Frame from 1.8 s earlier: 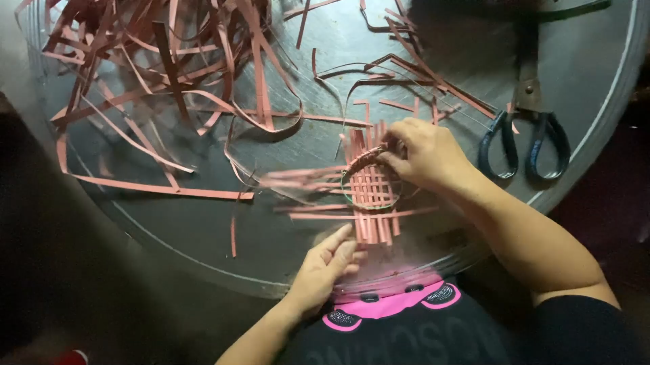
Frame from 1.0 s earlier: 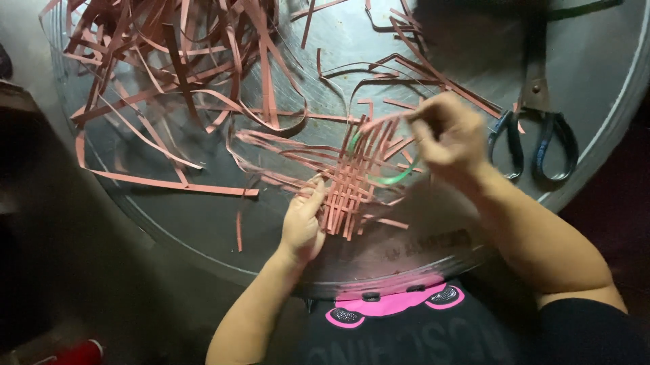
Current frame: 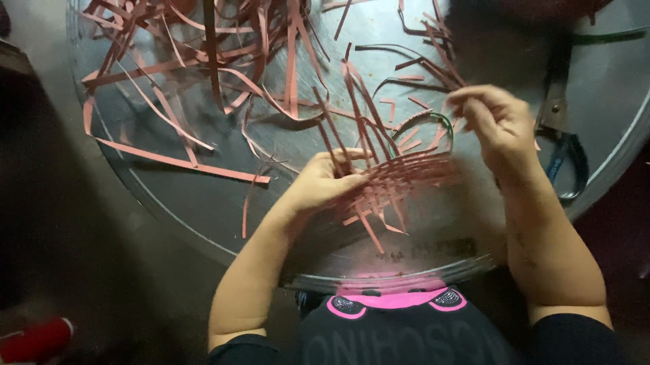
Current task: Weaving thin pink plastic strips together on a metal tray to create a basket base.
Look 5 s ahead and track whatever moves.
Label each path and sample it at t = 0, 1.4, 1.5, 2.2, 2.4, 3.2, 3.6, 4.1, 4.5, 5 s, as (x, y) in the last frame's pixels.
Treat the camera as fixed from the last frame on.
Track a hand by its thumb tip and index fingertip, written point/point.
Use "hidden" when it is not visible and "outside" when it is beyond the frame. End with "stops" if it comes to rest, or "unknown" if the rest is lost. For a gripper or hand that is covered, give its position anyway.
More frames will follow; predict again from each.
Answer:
woven pink strip lattice: (388, 182) (403, 134) (398, 135) (385, 145) (381, 148) (378, 141) (377, 153) (367, 154) (364, 160) (330, 142)
left hand: (366, 179)/(371, 158) (326, 149)/(311, 115) (333, 157)/(338, 143) (367, 168)/(366, 163) (373, 171)/(369, 160) (361, 167)/(365, 163) (377, 173)/(376, 166) (370, 171)/(370, 163) (360, 170)/(358, 169) (316, 157)/(320, 154)
right hand: (463, 104)/(448, 97) (440, 123)/(434, 115) (427, 126)/(424, 119) (419, 135)/(414, 131) (409, 138)/(402, 136) (419, 128)/(414, 129) (413, 138)/(407, 136) (408, 138)/(405, 140) (413, 155)/(408, 141) (450, 125)/(451, 117)

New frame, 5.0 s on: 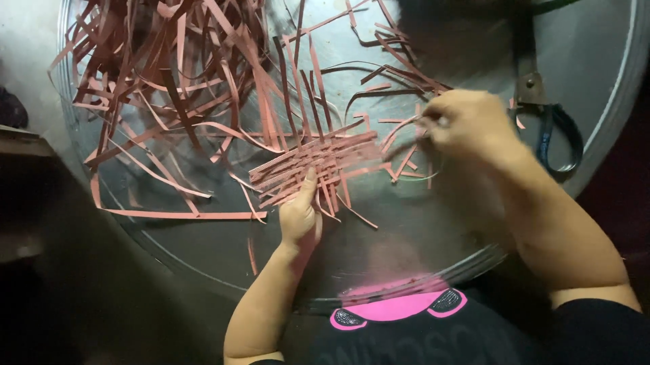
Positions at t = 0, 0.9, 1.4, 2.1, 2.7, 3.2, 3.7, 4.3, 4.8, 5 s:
woven pink strip lattice: (320, 162) (345, 174) (350, 178) (350, 174) (336, 167) (339, 170) (338, 176) (347, 176) (352, 178) (353, 178)
green ring partly wrapped in pink: (412, 150) (337, 178) (346, 178) (343, 179) (327, 174) (315, 170) stops
left hand: (311, 179)/(314, 176) (327, 187)/(339, 176) (331, 177)/(342, 170) (320, 174)/(342, 165) (311, 169)/(305, 161) (320, 165)/(304, 156) (317, 167)/(313, 165) (329, 169)/(323, 166) (336, 172)/(329, 171) (337, 174)/(328, 170)
right hand: (428, 124)/(428, 116) (365, 150)/(371, 158) (371, 153)/(362, 146) (369, 157)/(369, 154) (373, 126)/(368, 116) (377, 152)/(370, 140) (384, 200)/(356, 172) (358, 163)/(353, 158) (357, 163)/(356, 161) (362, 166)/(362, 162)

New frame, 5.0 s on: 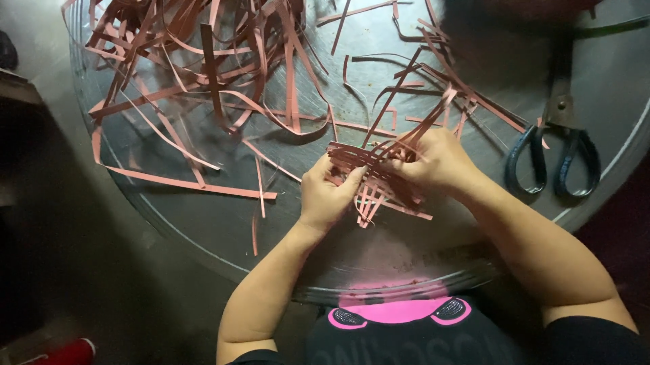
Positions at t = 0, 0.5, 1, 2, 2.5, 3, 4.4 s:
woven pink strip lattice: (377, 174) (377, 179) (376, 182) (375, 182) (375, 192) (379, 197) (376, 191)
green ring partly wrapped in pink: (358, 159) (358, 159) (358, 159) (382, 182) (377, 189) (383, 197) (376, 195)
left hand: (362, 168)/(353, 162) (356, 180)/(352, 177) (357, 177)/(354, 173) (362, 190)/(360, 187) (361, 180)/(360, 170) (370, 189)/(374, 171) (352, 179)/(363, 165)
right hand: (388, 163)/(388, 159) (387, 169)/(394, 167) (390, 170)/(389, 169) (388, 172)/(392, 167) (380, 187)/(385, 182) (382, 196)/(386, 184) (394, 198)/(394, 198)

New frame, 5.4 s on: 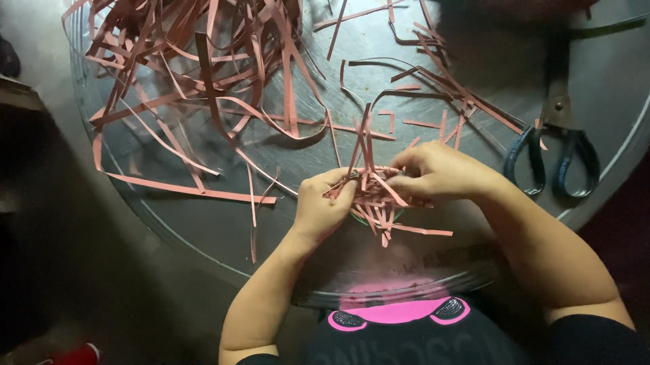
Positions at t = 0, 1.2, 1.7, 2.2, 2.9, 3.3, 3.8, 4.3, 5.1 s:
woven pink strip lattice: (375, 193) (366, 180) (362, 180) (369, 189) (372, 193) (376, 197) (374, 198) (378, 203) (378, 201)
green ring partly wrapped in pink: (377, 197) (368, 178) (360, 181) (370, 191) (369, 194) (371, 198) (372, 199) (375, 205) (376, 204)
left hand: (357, 182)/(362, 173) (335, 172)/(338, 172) (334, 167)/(339, 165) (347, 175)/(352, 171) (350, 174)/(354, 174) (355, 181)/(360, 179) (358, 183)/(361, 180) stops
right hand: (390, 189)/(396, 198) (374, 161)/(366, 147) (397, 165)/(400, 177) (397, 173)/(406, 188) (400, 178)/(395, 165) (385, 186)/(386, 180) (384, 191)/(386, 181) (383, 199)/(392, 192) (387, 194)/(395, 186)

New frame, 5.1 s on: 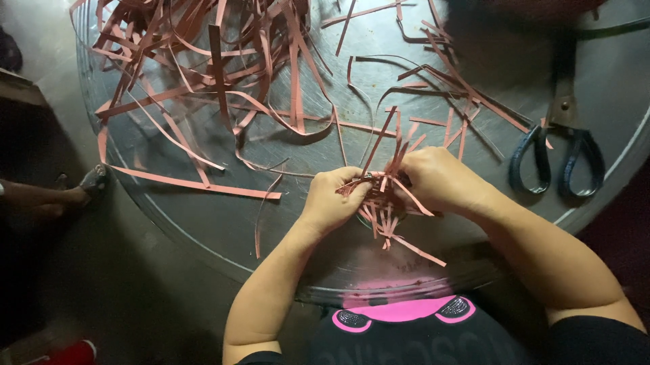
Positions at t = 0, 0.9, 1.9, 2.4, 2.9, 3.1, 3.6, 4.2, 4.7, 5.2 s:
woven pink strip lattice: (384, 199) (381, 195) (324, 219) (400, 185) (407, 185) (407, 187) (404, 168) (396, 166) (396, 169) (399, 170)
green ring partly wrapped in pink: (382, 202) (381, 198) hidden hidden (409, 183) (408, 184) (399, 164) (398, 166) (399, 173) (401, 171)
left hand: (366, 185)/(371, 180) (364, 180)/(371, 162) (302, 208)/(303, 204) (383, 166)/(384, 164) (393, 171)/(394, 162) (392, 168)/(396, 164) (369, 152)/(372, 151) (367, 154)/(371, 151) (371, 156)/(373, 155) (372, 157)/(374, 155)
right hand: (392, 192)/(401, 184) (387, 191)/(399, 184) (326, 200)/(325, 194) (408, 167)/(403, 164) (409, 170)/(417, 170) (410, 170)/(416, 167) (422, 130)/(418, 129) (425, 164)/(442, 163) (418, 172)/(429, 172) (426, 176)/(441, 178)

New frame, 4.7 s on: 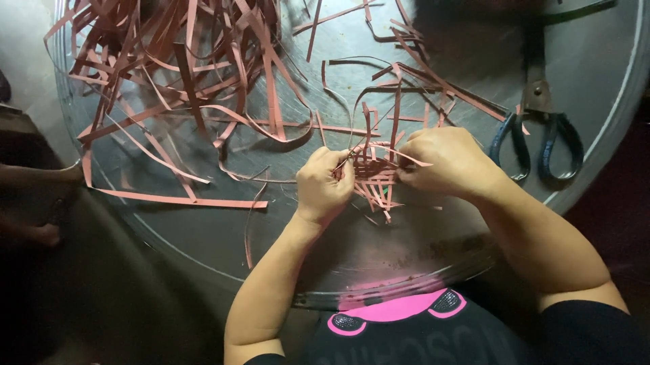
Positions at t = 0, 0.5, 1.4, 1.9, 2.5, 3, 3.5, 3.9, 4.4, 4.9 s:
woven pink strip lattice: (375, 172) (378, 173) (383, 176) (379, 178) (380, 177) (379, 179) (379, 180) (380, 180) (380, 187) (397, 228)
green ring partly wrapped in pink: (378, 175) (380, 174) (377, 172) (374, 174) (379, 176) (380, 180) (380, 181) (382, 182) (380, 185) (399, 226)
left hand: (348, 161)/(350, 160) (350, 162)/(352, 160) (347, 158)/(350, 156) (345, 160)/(346, 160) (352, 164)/(354, 162) (353, 166)/(353, 163) (355, 168)/(354, 165) (356, 170)/(355, 166) (352, 167)/(355, 164) (375, 191)/(378, 187)
right hand: (396, 173)/(408, 173) (404, 177)/(420, 178) (400, 158)/(404, 163) (399, 161)/(397, 155) (403, 161)/(396, 153) (400, 164)/(398, 158) (399, 166)/(399, 159) (396, 167)/(396, 160) (396, 170)/(393, 164) (416, 131)/(413, 104)

